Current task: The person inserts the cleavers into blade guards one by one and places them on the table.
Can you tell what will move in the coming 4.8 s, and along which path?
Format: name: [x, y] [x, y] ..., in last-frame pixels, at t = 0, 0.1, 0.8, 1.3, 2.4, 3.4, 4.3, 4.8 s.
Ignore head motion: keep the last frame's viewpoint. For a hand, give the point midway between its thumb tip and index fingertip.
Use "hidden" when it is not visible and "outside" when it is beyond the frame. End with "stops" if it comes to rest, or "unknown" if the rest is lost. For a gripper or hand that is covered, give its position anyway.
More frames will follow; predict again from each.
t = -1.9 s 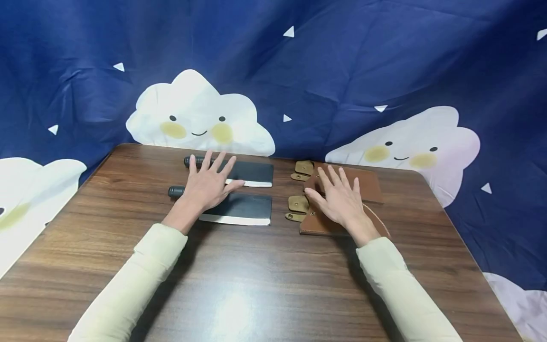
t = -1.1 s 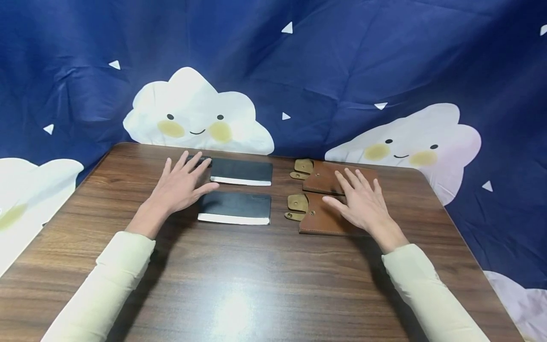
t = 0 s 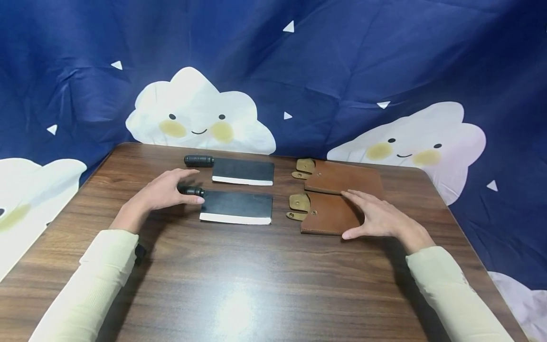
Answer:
black cleaver: [222, 204] [222, 204] [222, 204] [222, 205] [221, 200] [229, 193] [235, 191] [238, 191]
brown leather blade guard: [337, 215] [337, 215] [337, 215] [336, 211] [331, 207] [323, 205] [313, 202] [309, 201]
left hand: [207, 184] [207, 186] [205, 195] [204, 194] [201, 186] [207, 179] [214, 176] [216, 175]
right hand: [348, 212] [348, 215] [348, 217] [349, 212] [345, 208] [335, 206] [323, 203] [319, 203]

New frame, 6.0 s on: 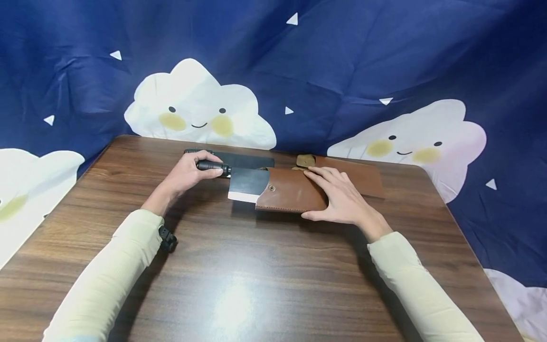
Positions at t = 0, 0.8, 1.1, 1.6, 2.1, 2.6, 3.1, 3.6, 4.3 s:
brown leather blade guard: [299, 192] [296, 191] [294, 191] [292, 190] [290, 190] stops
left hand: [228, 168] [233, 168] [236, 168] [239, 167] stops

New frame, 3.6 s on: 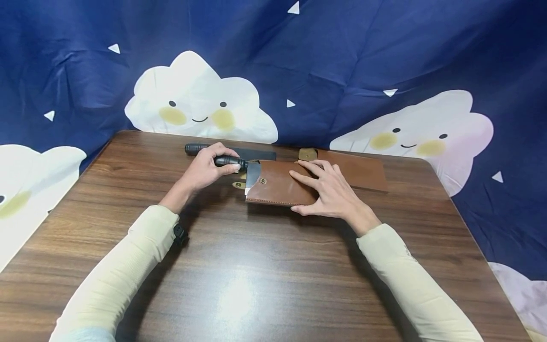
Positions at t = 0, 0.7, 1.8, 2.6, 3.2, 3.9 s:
black cleaver: [255, 172] [254, 172] [256, 183] [257, 191] stops
brown leather blade guard: [290, 184] [290, 184] [291, 196] [291, 204] stops
left hand: [245, 163] [245, 163] [249, 176] [248, 185] [249, 185] [243, 169]
right hand: [298, 191] [298, 190] [298, 201] [298, 208] [298, 208] [305, 191]

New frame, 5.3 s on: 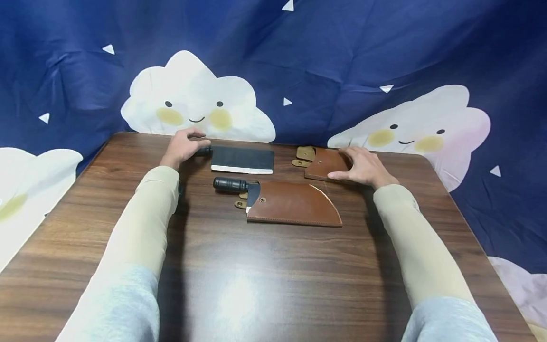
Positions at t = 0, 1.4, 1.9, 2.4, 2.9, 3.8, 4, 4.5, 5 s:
black cleaver: [230, 158] [230, 157] [230, 157] [228, 160] [225, 157] [237, 154] [239, 155] stops
brown leather blade guard: [337, 163] [333, 164] [334, 165] [336, 163] [333, 164] [328, 166] [326, 166] [322, 168] [318, 166]
left hand: [214, 138] [216, 147] [214, 147] [212, 148] [209, 144] [220, 142] [223, 143] stops
right hand: [340, 162] [338, 166] [341, 167] [342, 166] [338, 167] [329, 169] [327, 170] [321, 171] [318, 169]

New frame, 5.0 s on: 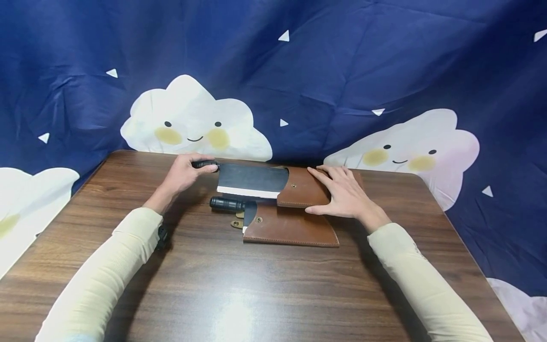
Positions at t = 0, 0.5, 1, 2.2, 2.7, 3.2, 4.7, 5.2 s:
black cleaver: [239, 179] [245, 178] [249, 179] [256, 178] [258, 177] [258, 176] [254, 170] [254, 169]
brown leather blade guard: [314, 188] [310, 188] [306, 187] [298, 186] [295, 186] [293, 186] [283, 184] [281, 184]
left hand: [222, 164] [228, 164] [232, 165] [242, 164] [246, 164] [249, 165] [260, 165] [261, 162]
right hand: [314, 189] [310, 188] [306, 188] [297, 187] [295, 187] [292, 187] [279, 186] [278, 186]

